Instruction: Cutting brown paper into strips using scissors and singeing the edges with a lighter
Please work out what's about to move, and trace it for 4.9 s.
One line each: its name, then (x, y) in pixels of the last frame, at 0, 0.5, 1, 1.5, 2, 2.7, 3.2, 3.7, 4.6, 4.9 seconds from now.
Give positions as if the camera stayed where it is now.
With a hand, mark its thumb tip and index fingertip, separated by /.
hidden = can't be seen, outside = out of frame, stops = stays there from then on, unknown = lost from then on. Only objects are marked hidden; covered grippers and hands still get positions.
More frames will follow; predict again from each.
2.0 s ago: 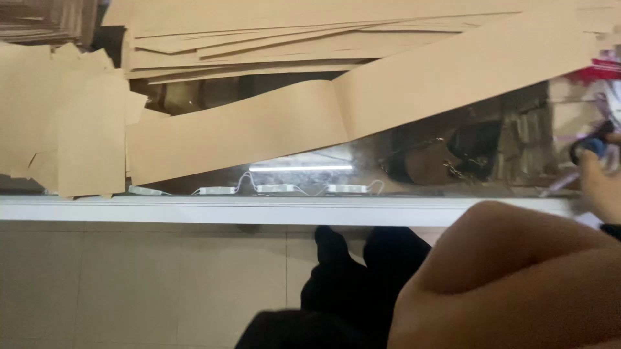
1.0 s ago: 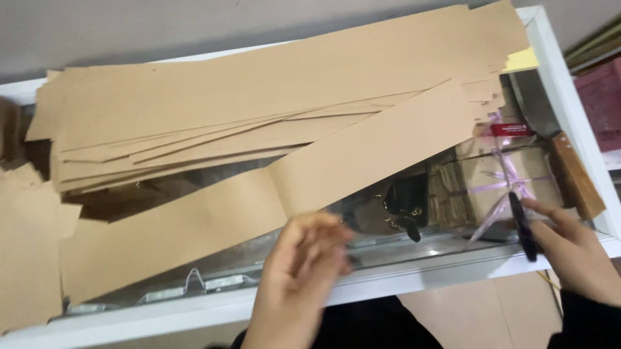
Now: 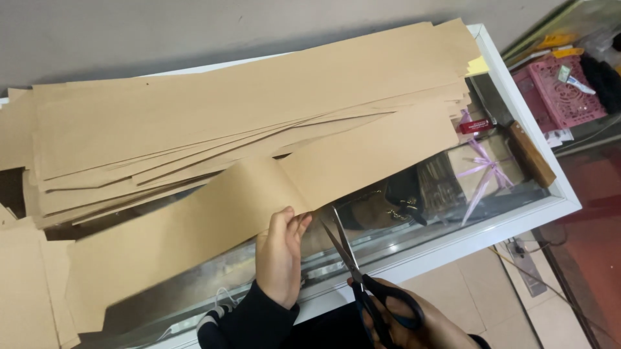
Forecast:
black and blue scissors: (361, 279) (322, 260) (310, 249) (311, 246) (318, 247) (322, 247) (324, 250) (327, 242) (329, 237) (330, 236)
long brown paper strip: (289, 186) (288, 183) (288, 190) (289, 191) (293, 192) (292, 189) (291, 192) (301, 202) stops
left hand: (289, 212)/(291, 229) (278, 213)/(277, 236) (284, 218)/(269, 245) (284, 220)/(267, 248) (286, 220)/(270, 246) (283, 218)/(281, 238) (281, 216)/(284, 235) (289, 230)/(283, 248) (287, 229)/(277, 247) (287, 229)/(287, 238)
right hand: (387, 300)/(354, 280) (339, 271)/(311, 267) (330, 259)/(311, 260) (330, 258)/(308, 255) (331, 260)/(316, 266) (329, 266)/(314, 254) (329, 268)/(312, 251) (333, 259)/(325, 265) (334, 257)/(320, 252) (335, 255)/(319, 246)

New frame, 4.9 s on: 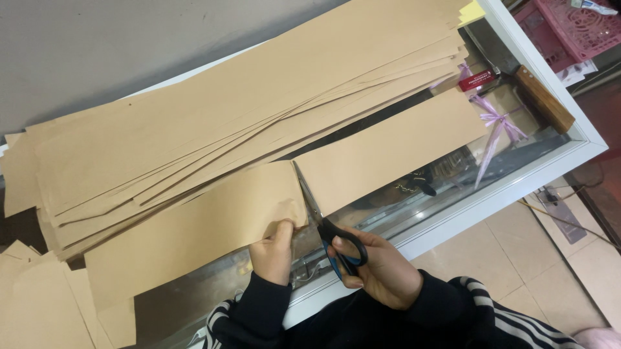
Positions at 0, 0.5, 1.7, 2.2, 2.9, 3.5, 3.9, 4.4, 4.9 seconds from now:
black and blue scissors: (323, 225) (323, 224) (378, 173) stops
long brown paper strip: (299, 191) (301, 190) (387, 151) stops
short brown paper strip: hidden hidden (341, 264) (327, 236) (351, 255) (356, 247) (338, 231) (321, 234) (356, 239)
left hand: (288, 221)/(289, 231) (289, 223)/(285, 243) (340, 281)/(354, 271) (297, 253)/(313, 229) (326, 258)/(338, 250) (330, 265)/(321, 271) (272, 226)/(271, 218) (273, 228)/(269, 227) (341, 255)/(343, 251)
right hand: (336, 242)/(322, 234) (336, 241)/(321, 228) (397, 253)/(377, 251) (356, 228)/(369, 246) (370, 208)/(363, 191) (381, 197)/(381, 194) (397, 197)/(396, 199) (387, 208)/(395, 185) (365, 247)/(362, 241)

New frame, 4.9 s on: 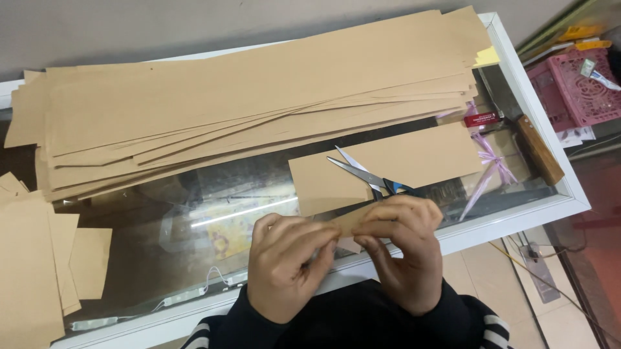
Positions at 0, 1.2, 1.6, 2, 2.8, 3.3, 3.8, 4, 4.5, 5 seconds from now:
black and blue scissors: (378, 182) (378, 182) (378, 182) (378, 182) (378, 182) (390, 201) (372, 255) (358, 262) (335, 242) (334, 239)
short brown paper strip: (349, 227) (383, 209) (335, 236) (330, 261) (306, 241) (260, 199) (240, 167) (246, 164) (269, 176) (274, 179)
left hand: (333, 238)/(335, 236) (286, 221)/(292, 223) (308, 223)/(308, 223) (275, 222)/(276, 188) (309, 242)/(295, 221) (256, 202)/(261, 202) (247, 170)/(249, 171) (264, 161)/(256, 163) (302, 177)/(306, 197) (309, 180)/(314, 189)
right hand: (357, 236)/(355, 231) (436, 201)/(437, 208) (387, 212)/(376, 207) (355, 230)/(376, 255) (390, 195)/(360, 226) (383, 217)/(395, 191) (385, 272)/(370, 249) (383, 293)/(340, 261) (356, 271)/(326, 245) (356, 264)/(329, 244)

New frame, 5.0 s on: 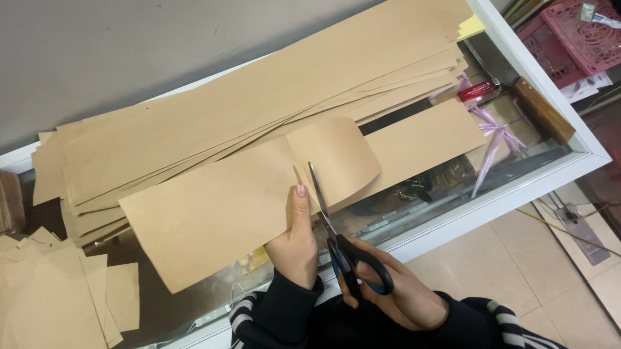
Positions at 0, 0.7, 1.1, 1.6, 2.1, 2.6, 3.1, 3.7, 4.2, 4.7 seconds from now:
black and blue scissors: (337, 241) (338, 242) (336, 244) (334, 243) (331, 246) (335, 230) (334, 227) (335, 226) (333, 228) (435, 177)
short brown paper strip: (267, 194) (265, 195) (260, 194) (258, 192) (255, 196) (271, 200) (273, 199) (276, 199) (234, 205) (247, 181)
left hand: (300, 189)/(307, 197) (298, 189)/(308, 205) (293, 188)/(301, 195) (289, 186)/(297, 196) (280, 194)/(280, 188) (297, 199)/(306, 196) (300, 197)/(311, 197) (299, 198)/(304, 189) (290, 198)/(305, 194) (284, 226)/(274, 219)
right hand: (360, 263)/(334, 247) (359, 264)/(334, 245) (348, 271)/(332, 246) (346, 271)/(329, 247) (344, 275)/(328, 250) (349, 254)/(333, 247) (346, 253)/(328, 238) (346, 252)/(328, 236) (344, 255)/(325, 240) (419, 197)/(443, 166)

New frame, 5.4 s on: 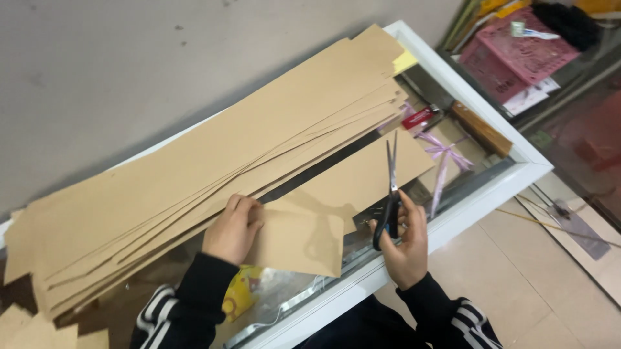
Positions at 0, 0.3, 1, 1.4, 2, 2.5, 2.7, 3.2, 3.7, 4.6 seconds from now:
black and blue scissors: (392, 199) (388, 200) (381, 188) (375, 198) (379, 202) (387, 196) (400, 185) (409, 172) (415, 176) (415, 176)
long brown paper strip: (357, 179) (357, 179) (357, 179) (357, 179) (357, 179) (336, 192) (325, 198) (259, 253) (282, 246) (325, 231)
short brown paper strip: (296, 238) (295, 241) (306, 233) (300, 236) outside outside hidden hidden hidden hidden
small brown paper rectangle: (315, 211) (305, 217) (300, 223) (293, 230) outside hidden hidden hidden hidden hidden
left hand: (259, 224)/(256, 208) (262, 226)/(257, 216) (263, 215)/(265, 197) (261, 220)/(257, 216) outside (290, 231)/(267, 206) (289, 241)/(263, 208) (197, 290)/(190, 275) unknown
right hand: (372, 225)/(395, 191) (372, 225)/(395, 192) (370, 213)/(387, 182) (362, 221)/(379, 189) (367, 223)/(385, 193) (374, 218)/(399, 191) (389, 207)/(411, 182) (410, 196)/(411, 175) (338, 233)/(341, 212) (349, 237)/(346, 222)

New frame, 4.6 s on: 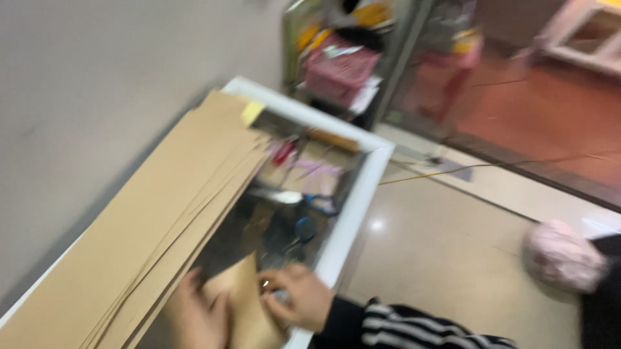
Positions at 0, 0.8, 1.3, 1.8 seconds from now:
long brown paper strip: (243, 302) outside outside outside
right hand: (266, 295)/(258, 282) (276, 266)/(274, 253) (282, 323)/(279, 305) outside/(266, 348)

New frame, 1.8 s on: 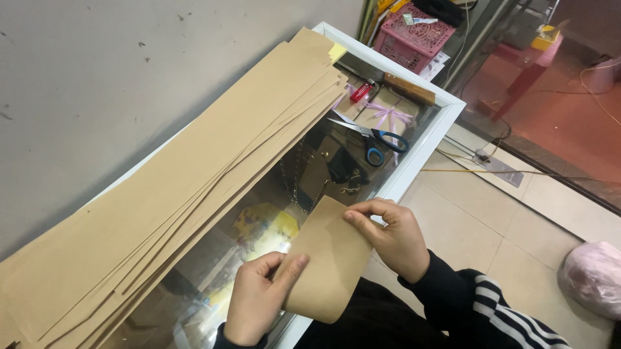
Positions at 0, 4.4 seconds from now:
long brown paper strip: (325, 260) (260, 259)
left hand: (305, 259)/(275, 286) (259, 284)/(256, 278)
right hand: (347, 216)/(346, 215) (319, 213)/(324, 208)

